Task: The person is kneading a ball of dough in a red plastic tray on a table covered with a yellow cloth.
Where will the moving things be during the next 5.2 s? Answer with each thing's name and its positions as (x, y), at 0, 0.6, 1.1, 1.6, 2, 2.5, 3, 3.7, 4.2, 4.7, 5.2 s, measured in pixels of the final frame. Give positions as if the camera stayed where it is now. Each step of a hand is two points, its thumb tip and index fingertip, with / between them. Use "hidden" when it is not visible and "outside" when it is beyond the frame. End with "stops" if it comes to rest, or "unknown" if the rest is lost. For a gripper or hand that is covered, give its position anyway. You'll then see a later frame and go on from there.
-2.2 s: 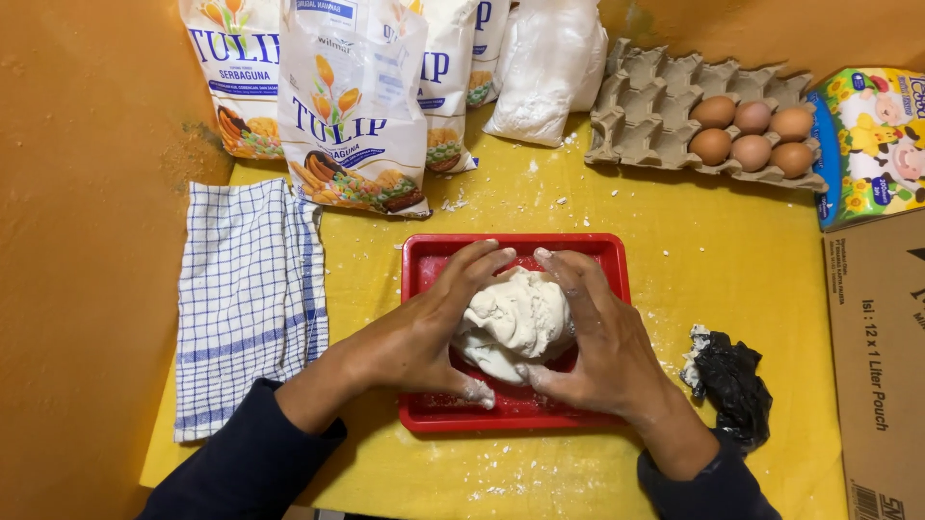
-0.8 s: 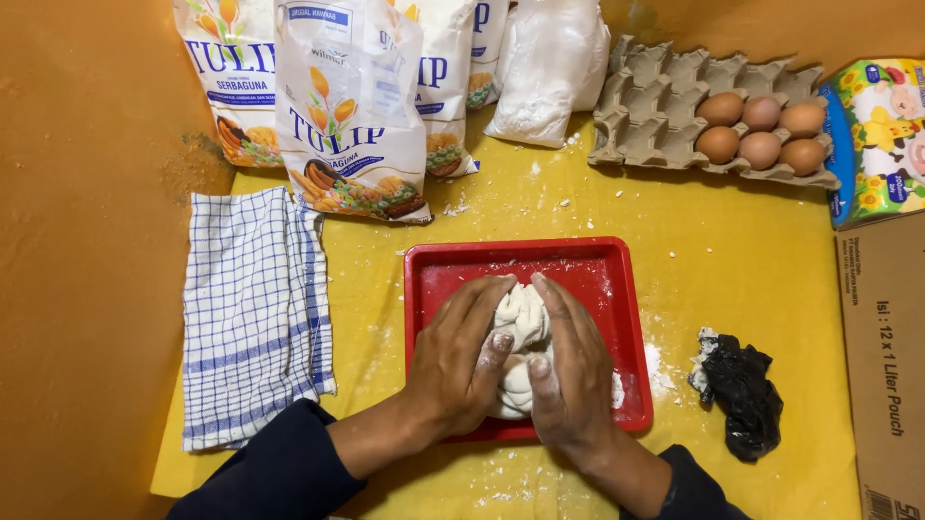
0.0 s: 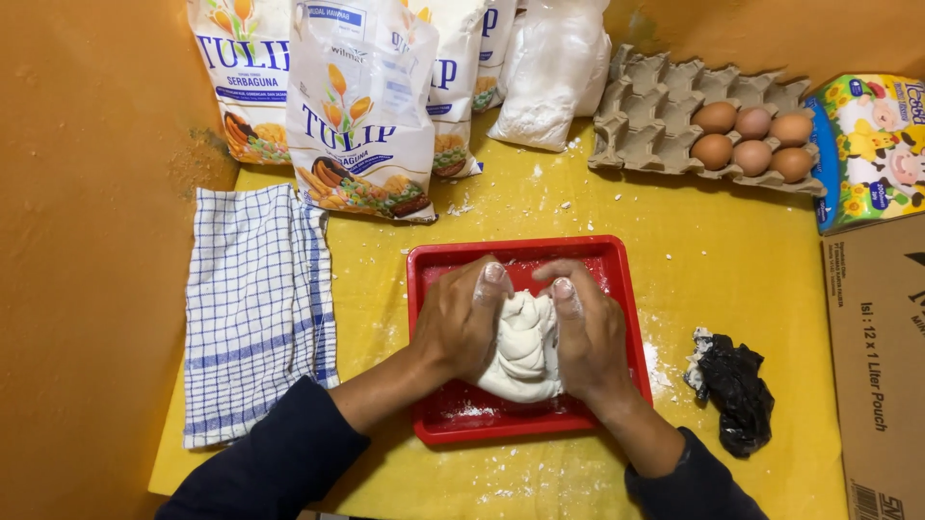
white dough ball: (523, 344) (523, 332) (525, 336) (523, 326) (523, 331) (529, 333) (527, 321) (542, 322) (538, 338) (535, 316) (539, 317)
left hand: (490, 273)/(507, 299) (533, 329)/(505, 317) (513, 290)/(498, 304) (513, 372)/(514, 284) (503, 332)/(518, 291) (500, 385)/(523, 251) (509, 377)/(531, 254) (485, 287)/(524, 259) (497, 341)/(491, 271) (533, 325)/(507, 255) (523, 359)/(539, 245)
right hand: (566, 288)/(536, 281) (515, 332)/(525, 279) (533, 288)/(531, 301) (531, 377)/(526, 289) (551, 337)/(531, 300) (551, 404)/(569, 266) (550, 382)/(554, 262) (620, 295)/(553, 235) (608, 327)/(549, 285) (571, 308)/(537, 256) (532, 385)/(543, 248)

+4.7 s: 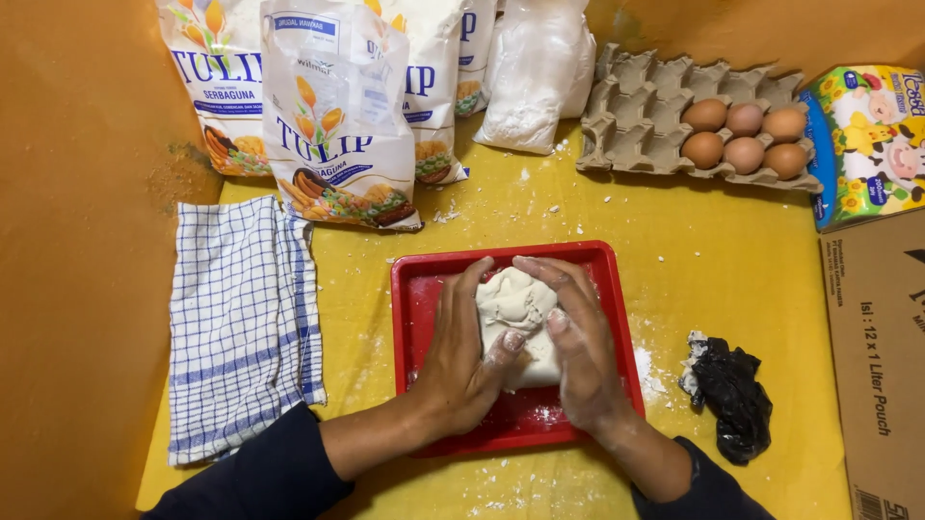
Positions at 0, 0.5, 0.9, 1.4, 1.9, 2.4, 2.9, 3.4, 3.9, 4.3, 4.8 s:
white dough ball: (517, 326) (522, 327) (520, 320) (518, 327) (523, 325) (515, 312) (522, 331) (508, 399) (507, 402) (505, 405) (511, 414)
red plastic tray: (515, 348) (515, 348) (515, 348) (515, 348) (515, 348) (515, 348) (516, 373) stops
left hand: (514, 336)/(491, 263) (505, 372)/(521, 253) (505, 356)/(510, 270) (480, 330)/(483, 313) (491, 401)/(499, 268) (472, 340)/(498, 264) (487, 342)/(500, 271) (503, 330)/(501, 345) (464, 287)/(491, 325) (485, 301)/(496, 308) (504, 325)/(518, 314)
right hand: (551, 319)/(520, 264) (518, 396)/(526, 255) (526, 369)/(528, 268) (554, 332)/(521, 280) (541, 396)/(532, 269) (533, 358)/(522, 270) (557, 362)/(533, 260) (561, 305)/(521, 328) (524, 333)/(499, 355) (537, 327)/(519, 324) (539, 322)/(530, 322)

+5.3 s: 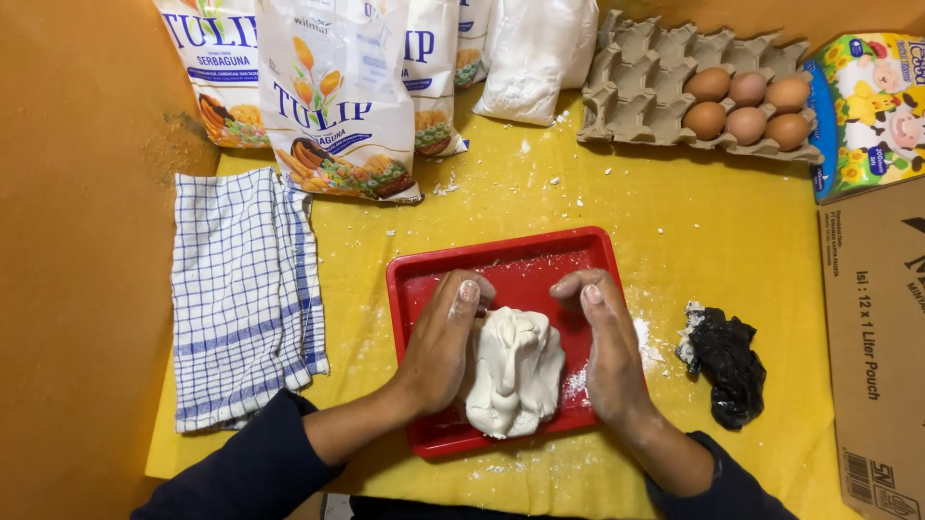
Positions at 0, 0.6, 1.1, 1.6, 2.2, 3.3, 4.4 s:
white dough ball: (513, 371) (517, 362) (516, 364) (514, 363) (515, 351) (510, 350) (505, 351)
left hand: (462, 285)/(495, 298) (489, 320)/(511, 304) (513, 425)/(504, 285) (508, 394)/(513, 307) (481, 351)/(504, 308) (479, 377)/(510, 312) (508, 373)/(498, 305)
right hand: (596, 292)/(559, 294) (552, 312)/(526, 301) (518, 456)/(541, 289) (517, 397)/(522, 317) (549, 357)/(533, 316) (547, 370)/(532, 311) (547, 332)/(513, 306)

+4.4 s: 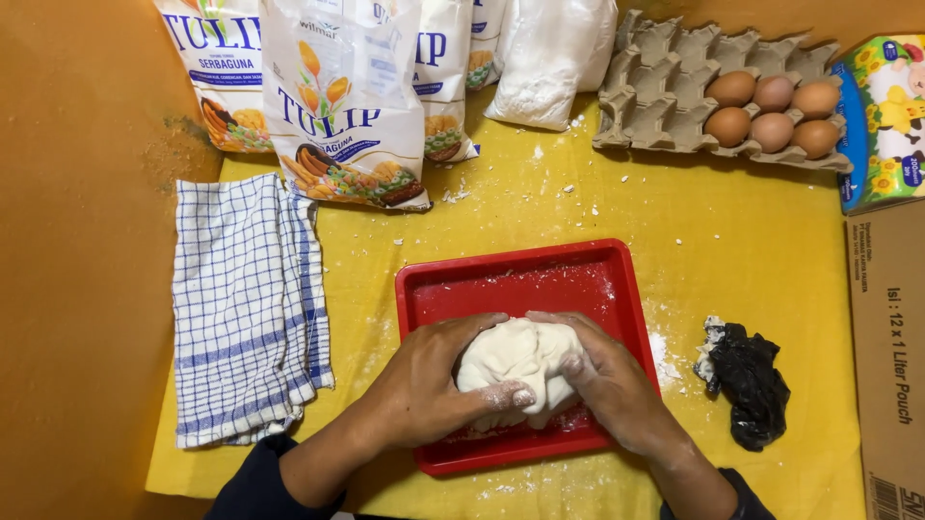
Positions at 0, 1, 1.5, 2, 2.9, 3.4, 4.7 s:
white dough ball: (517, 371) (526, 374) (525, 368) (524, 372) (525, 368) (544, 378) (585, 354)
left hand: (522, 398)/(510, 323) (498, 391)/(521, 321) (516, 397)/(519, 317) (497, 383)/(514, 322) (464, 410)/(482, 326) (481, 425)/(501, 324) (536, 322)/(559, 242)
right hand: (563, 355)/(525, 322) (544, 377)/(538, 323) (536, 414)/(540, 323) (540, 389)/(539, 333) (567, 407)/(568, 308) (636, 401)/(591, 324) (655, 311)/(566, 269)

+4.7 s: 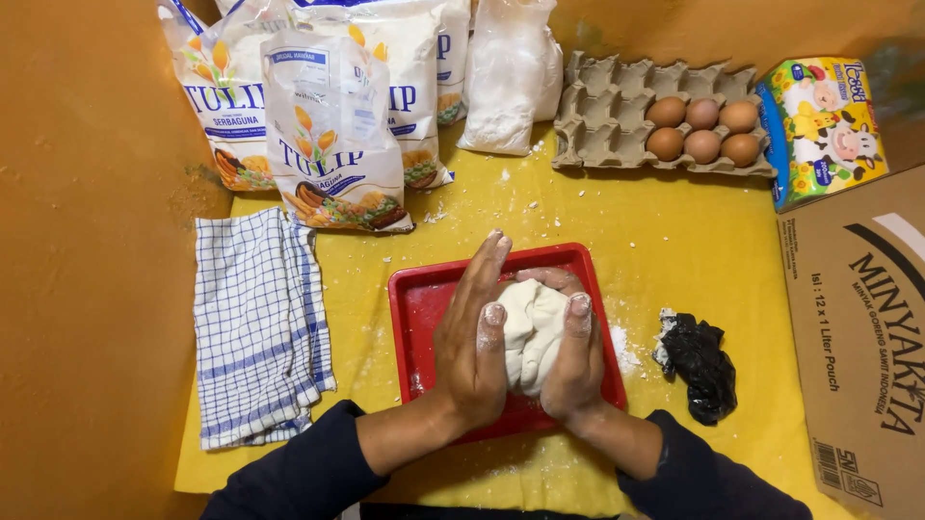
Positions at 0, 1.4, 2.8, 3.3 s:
white dough ball: (530, 337) (515, 347) (500, 329) (518, 348)
left hand: (487, 313)/(503, 249) (503, 302)/(509, 261) (466, 296)/(487, 279) (481, 306)/(488, 285)
right hand: (581, 298)/(517, 272) (561, 284)/(525, 280) (475, 399)/(545, 306) (498, 392)/(547, 318)

